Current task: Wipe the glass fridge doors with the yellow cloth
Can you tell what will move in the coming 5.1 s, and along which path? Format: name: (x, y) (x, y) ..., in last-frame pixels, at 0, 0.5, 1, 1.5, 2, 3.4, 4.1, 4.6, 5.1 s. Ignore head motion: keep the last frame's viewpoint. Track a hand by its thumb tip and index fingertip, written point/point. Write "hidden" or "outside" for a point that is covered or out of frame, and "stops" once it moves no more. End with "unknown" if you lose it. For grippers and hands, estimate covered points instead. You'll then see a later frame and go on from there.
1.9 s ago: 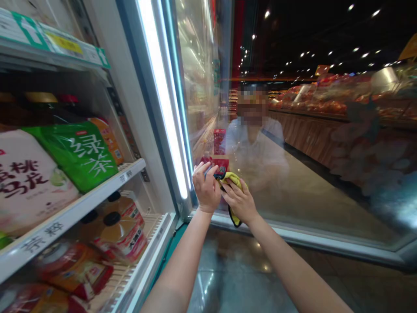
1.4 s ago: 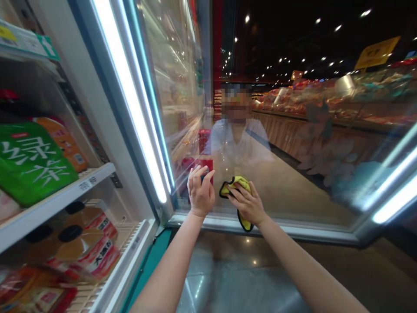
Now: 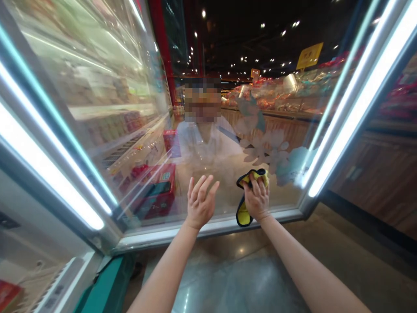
yellow and dark grey cloth: (252, 186) (267, 177) (283, 190) (288, 186) (293, 180) (270, 194) (262, 195) (245, 186) (237, 189)
glass fridge door with flower decal: (215, 113) (214, 114) (224, 112) (235, 113) (243, 115) (240, 118) (229, 121) (228, 125) (216, 125)
left hand: (209, 195)/(219, 183) (213, 192)/(222, 180) (236, 197)/(248, 187) (250, 196)/(266, 183) (260, 196)/(276, 183) (253, 198)/(267, 184) (234, 198)/(247, 184) (214, 205)/(227, 195) (197, 208)/(209, 194)
right hand: (247, 189)/(240, 181) (258, 183)/(256, 171) (276, 187)/(285, 176) (287, 182)/(298, 172) (295, 179)/(300, 169) (278, 182)/(283, 183) (258, 192)/(266, 186) (239, 196)/(233, 189) (231, 200)/(224, 196)

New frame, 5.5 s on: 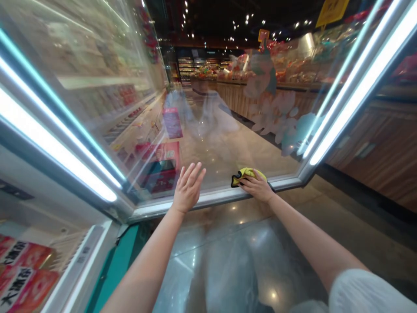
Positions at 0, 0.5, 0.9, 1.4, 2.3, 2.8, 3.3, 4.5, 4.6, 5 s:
yellow and dark grey cloth: (248, 177) (243, 181) (200, 187) (201, 193) (166, 208) (166, 206) (213, 194) (255, 177) (249, 177) (248, 177)
glass fridge door with flower decal: (218, 91) (213, 98) (216, 101) (207, 105) (201, 116) (208, 112) (222, 101) (229, 102) (229, 104) (225, 104)
left hand: (195, 184)/(207, 170) (176, 191)/(185, 177) (165, 198)/(173, 184) (162, 201)/(173, 187) (123, 227)/(131, 208) (131, 223)/(139, 204) (175, 204)/(186, 190) (222, 198)/(234, 189) stops
right hand: (241, 188)/(235, 188) (241, 191)/(232, 191) (197, 200)/(190, 199) (197, 205)/(193, 206) (155, 224)/(148, 222) (162, 221)/(152, 220) (213, 206)/(201, 207) (252, 187)/(244, 183) (250, 188)/(241, 185) (249, 186)/(241, 183)

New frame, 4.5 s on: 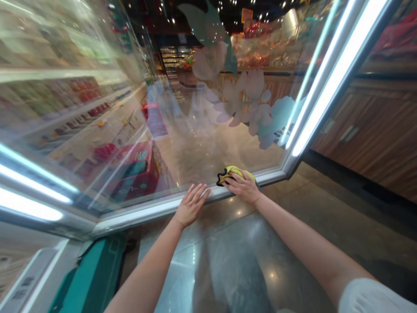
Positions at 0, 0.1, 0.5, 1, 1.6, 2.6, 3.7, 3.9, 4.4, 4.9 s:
yellow and dark grey cloth: (234, 175) (227, 175) (226, 175) (217, 190) (245, 181) (296, 145) (290, 152) (283, 168) (261, 188) (258, 199)
glass fridge door with flower decal: (195, 91) (195, 93) (190, 94) (190, 93) (190, 95) (203, 83) (198, 87) (199, 87) (194, 91) (193, 94)
left hand: (198, 201)/(211, 190) (198, 201)/(210, 190) (198, 199)/(209, 189) (195, 199)/(206, 188) (211, 197)/(222, 187) (237, 194)/(247, 187) (241, 192)/(251, 183) (240, 193)/(250, 184) (237, 199)/(242, 187) (239, 198)/(244, 186)
right hand: (231, 186)/(222, 182) (229, 187)/(220, 185) (228, 185)/(218, 183) (206, 203)/(202, 201) (245, 189)/(235, 184) (292, 152)/(288, 138) (287, 156)/(287, 140) (283, 171)/(279, 156) (261, 183)/(253, 171) (257, 189)/(248, 178)

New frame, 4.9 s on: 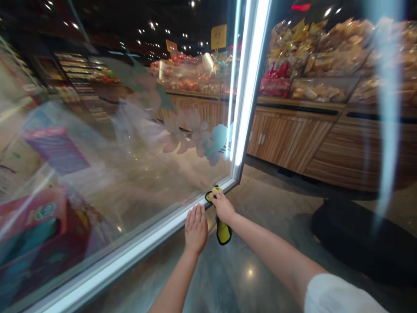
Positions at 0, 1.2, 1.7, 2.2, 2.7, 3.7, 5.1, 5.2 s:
yellow and dark grey cloth: (220, 212) (300, 136) (332, 39) (293, 150) (278, 208) outside outside outside
glass fridge door with flower decal: (130, 126) outside hidden outside (248, 21) hidden hidden hidden
left hand: (202, 219)/(205, 205) (287, 124)/(310, 91) (318, 61)/(357, 1) (293, 110)/(321, 72) (276, 165)/(289, 142) outside outside unknown
right hand: (216, 203)/(206, 196) (291, 119)/(281, 108) outside (283, 132)/(274, 128) (267, 192)/(254, 183) outside outside outside

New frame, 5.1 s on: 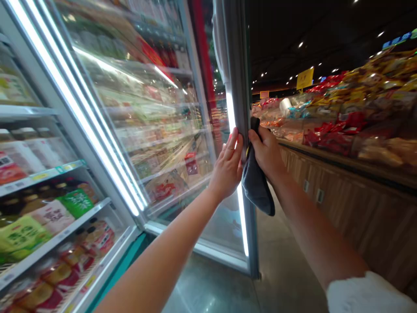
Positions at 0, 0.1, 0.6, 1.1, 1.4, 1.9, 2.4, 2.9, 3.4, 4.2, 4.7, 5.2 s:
yellow and dark grey cloth: (257, 174) (252, 179) (242, 236) hidden hidden hidden hidden hidden hidden hidden hidden hidden
glass fridge door with flower decal: (169, 126) (165, 126) (128, 121) outside hidden hidden hidden hidden hidden hidden hidden hidden
left hand: (240, 161)/(243, 133) (238, 164)/(241, 136) (222, 197)/(205, 159) unknown
right hand: (248, 128)/(243, 132) (248, 130)/(243, 134) (224, 156)/(222, 149) unknown

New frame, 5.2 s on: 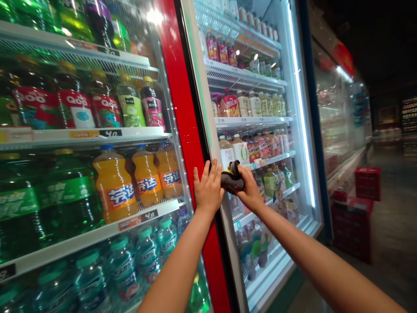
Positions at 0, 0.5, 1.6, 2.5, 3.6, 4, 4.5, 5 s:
yellow and dark grey cloth: (232, 179) (234, 170) (261, 299) (292, 249) (280, 270) (281, 276) (263, 279) (251, 263)
left hand: (220, 185)/(223, 165) (220, 188)/(217, 165) (250, 248)/(260, 233) (270, 264)/(273, 253) outside/(276, 297) outside/(269, 303) outside outside
right hand: (229, 182)/(232, 168) (234, 175)/(225, 165) (264, 311)/(261, 309) (299, 255)/(294, 258) (288, 282)/(280, 283) (289, 290)/(280, 291) (273, 299)/(265, 301) (257, 284)/(247, 283)

